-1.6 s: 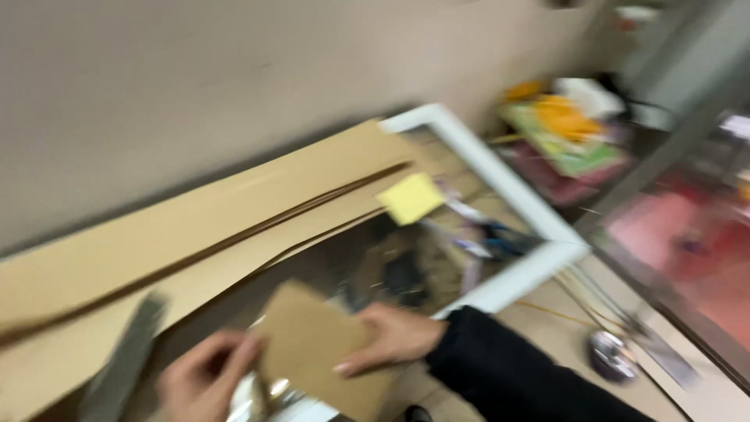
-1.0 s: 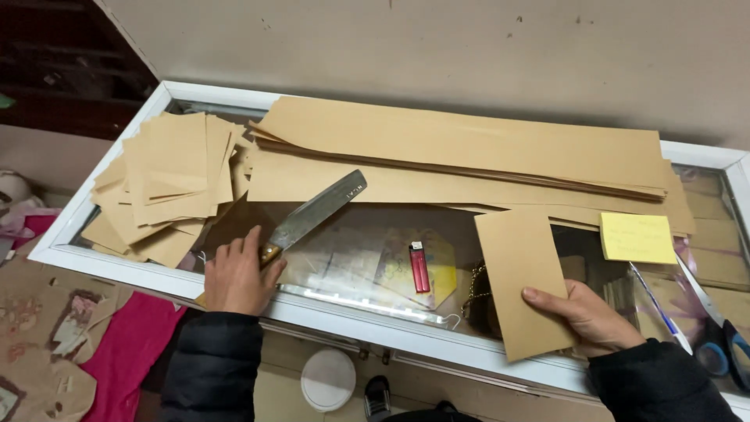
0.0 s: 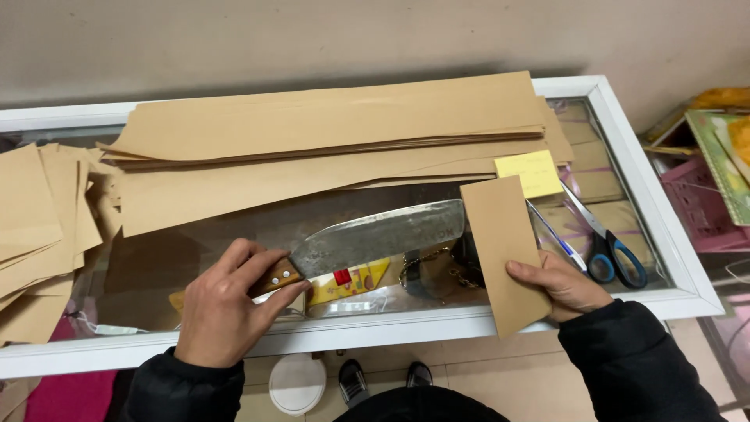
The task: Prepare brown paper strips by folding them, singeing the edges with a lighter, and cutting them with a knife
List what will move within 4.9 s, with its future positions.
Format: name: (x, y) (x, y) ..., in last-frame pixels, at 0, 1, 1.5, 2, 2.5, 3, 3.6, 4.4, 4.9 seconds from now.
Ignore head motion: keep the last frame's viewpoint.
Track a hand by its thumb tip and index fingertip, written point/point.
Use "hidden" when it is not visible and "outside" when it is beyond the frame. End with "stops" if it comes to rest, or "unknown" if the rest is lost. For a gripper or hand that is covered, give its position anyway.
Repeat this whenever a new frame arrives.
wooden-handled knife: (328, 251) (319, 257) (334, 256) (396, 246) (375, 252) (383, 255) (347, 259) (360, 260) (392, 262)
small folded brown paper: (506, 254) (499, 253) (491, 253) (468, 266) (485, 264) (468, 265) (492, 272) (482, 276) (464, 284)
left hand: (306, 285)/(285, 256) (298, 291)/(277, 262) (312, 291)/(289, 259) (375, 280)/(360, 250) (349, 285)/(328, 251) (362, 287)/(340, 255) (322, 291)/(303, 257) (337, 293)/(317, 260) (384, 290)/(363, 259)
right hand: (511, 268)/(494, 266) (506, 268)/(489, 261) (494, 270)/(483, 262) (460, 288)/(475, 291) (492, 284)/(483, 284) (476, 287)/(468, 288) (497, 292)/(488, 291) (492, 299)/(481, 294) (473, 304)/(464, 301)

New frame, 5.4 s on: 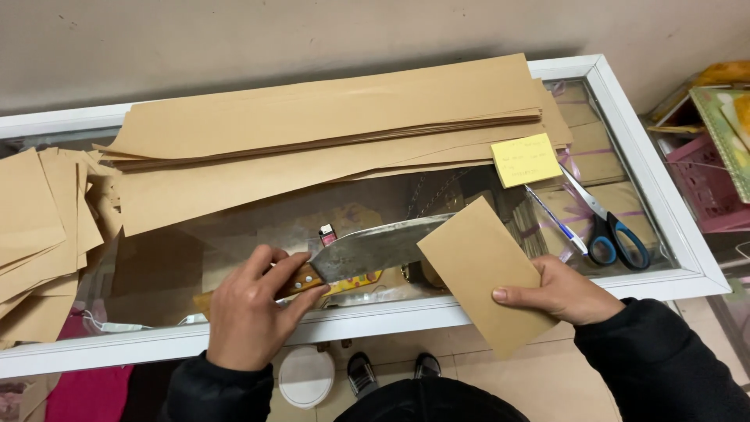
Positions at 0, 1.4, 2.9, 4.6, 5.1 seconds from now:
wooden-handled knife: (349, 256) (386, 253) (217, 258) stops
small folded brown paper: (490, 275) (455, 298) (275, 240) (11, 217) (11, 217)
left hand: (328, 289)/(308, 257) (357, 289)/(344, 250) (248, 284)/(248, 284) (245, 257)/(219, 233) (247, 256)/(229, 233)
right hand: (498, 295)/(488, 294) (465, 319)/(466, 315) (305, 271)/(298, 251) (439, 260)/(427, 253) (452, 257)/(441, 243)

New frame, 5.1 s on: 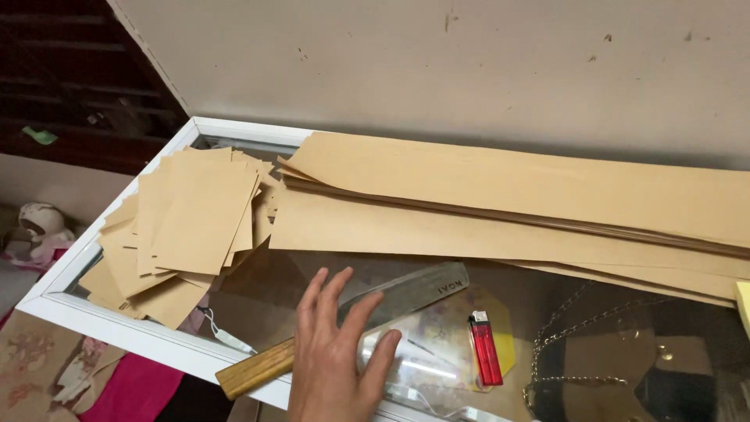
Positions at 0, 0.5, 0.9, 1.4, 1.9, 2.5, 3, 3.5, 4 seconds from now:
wooden-handled knife: (354, 312) (354, 312) (354, 312) (345, 329) (266, 315) (220, 351) stops
long brown paper strip: (521, 188) (521, 188) (521, 188) (521, 188) (499, 188) (518, 198) (395, 310) (395, 318) (342, 336)
left hand: (395, 335)/(381, 299) (390, 330)/(378, 295) (381, 322)/(367, 288) (325, 366)/(317, 320) (247, 343)/(242, 312) (331, 348)/(320, 307) (367, 326)/(384, 332) (324, 328)/(349, 291) (272, 362)/(279, 364)

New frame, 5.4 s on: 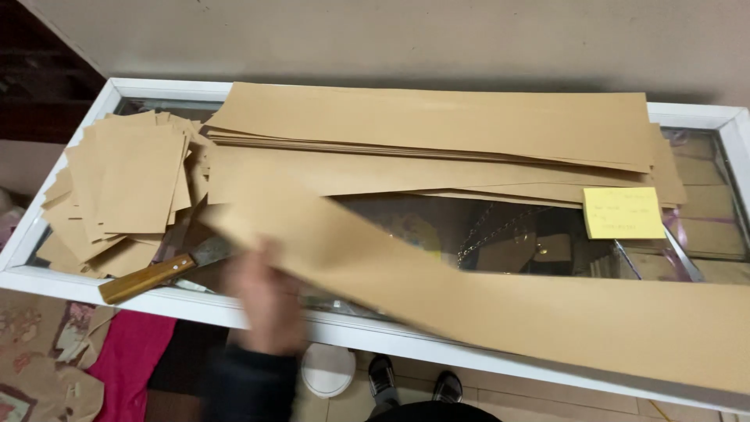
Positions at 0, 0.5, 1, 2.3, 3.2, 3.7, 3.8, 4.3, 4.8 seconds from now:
long brown paper strip: (492, 307) (579, 319) (375, 266) (438, 282) (440, 287) (440, 287) (440, 287) (497, 293) (508, 296)
left hand: (266, 237)/(272, 231) (371, 240)/(377, 228) (94, 237)/(112, 260) (552, 345)/(536, 290) (460, 314)/(449, 285) (459, 314)/(450, 285) (459, 314)/(450, 285) (403, 307)/(400, 268) (385, 308)/(393, 271)

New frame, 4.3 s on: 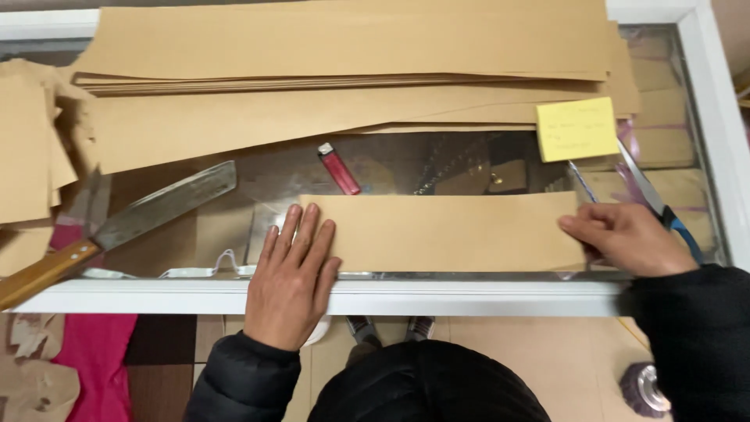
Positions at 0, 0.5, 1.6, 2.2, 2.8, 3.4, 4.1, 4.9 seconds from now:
long brown paper strip: (443, 232) (454, 234) (438, 224) (455, 223) (442, 222) stops
red lighter: (339, 170) (339, 170) (339, 170) (337, 140) (280, 223) (277, 168) (273, 231) (272, 163)
left hand: (340, 263)/(333, 220) (319, 267)/(326, 225) (304, 211)/(301, 189) (347, 156)/(330, 142) (289, 234)/(293, 210) (294, 184)/(291, 163) (295, 240)/(295, 222) (296, 172)/(292, 152)
right hand: (559, 220)/(584, 248) (573, 215)/(606, 239) (327, 251)/(327, 218) (323, 261)/(328, 228) (318, 264)/(317, 230) (313, 262)/(316, 230) (318, 256)/(319, 226) (319, 257)/(317, 226)

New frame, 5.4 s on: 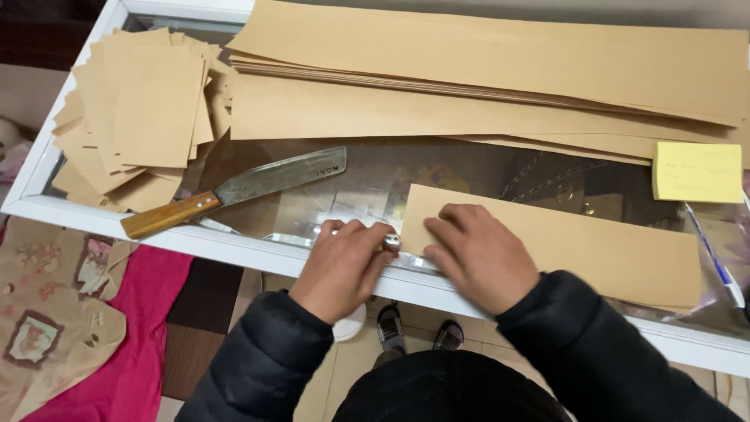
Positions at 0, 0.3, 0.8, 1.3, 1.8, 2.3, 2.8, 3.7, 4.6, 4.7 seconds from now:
wooden-handled knife: (238, 189) (238, 189) (238, 189) (238, 189) (238, 189) (243, 192) (260, 212) (405, 208) stops
long brown paper strip: (551, 244) (546, 247) (537, 250) (553, 251) (536, 297) (567, 270) (589, 270) (617, 271) (614, 266) (612, 267)
red lighter: (390, 243) (354, 227) (355, 215) stops
left hand: (385, 254)/(394, 233) (357, 235)/(345, 191) (433, 208)/(411, 186) (426, 213)/(428, 174) (440, 223)/(440, 231) (219, 219)/(198, 185) (238, 253)/(221, 222) (378, 242)/(359, 210) stops
right hand: (430, 247)/(429, 225) (482, 231)/(497, 190) (480, 235)/(493, 196) (483, 235)/(495, 204) (511, 267)/(497, 271) (570, 247)/(554, 259) (597, 241)/(579, 263) (629, 237)/(603, 248) (628, 234)/(602, 242) (627, 235)/(599, 243)

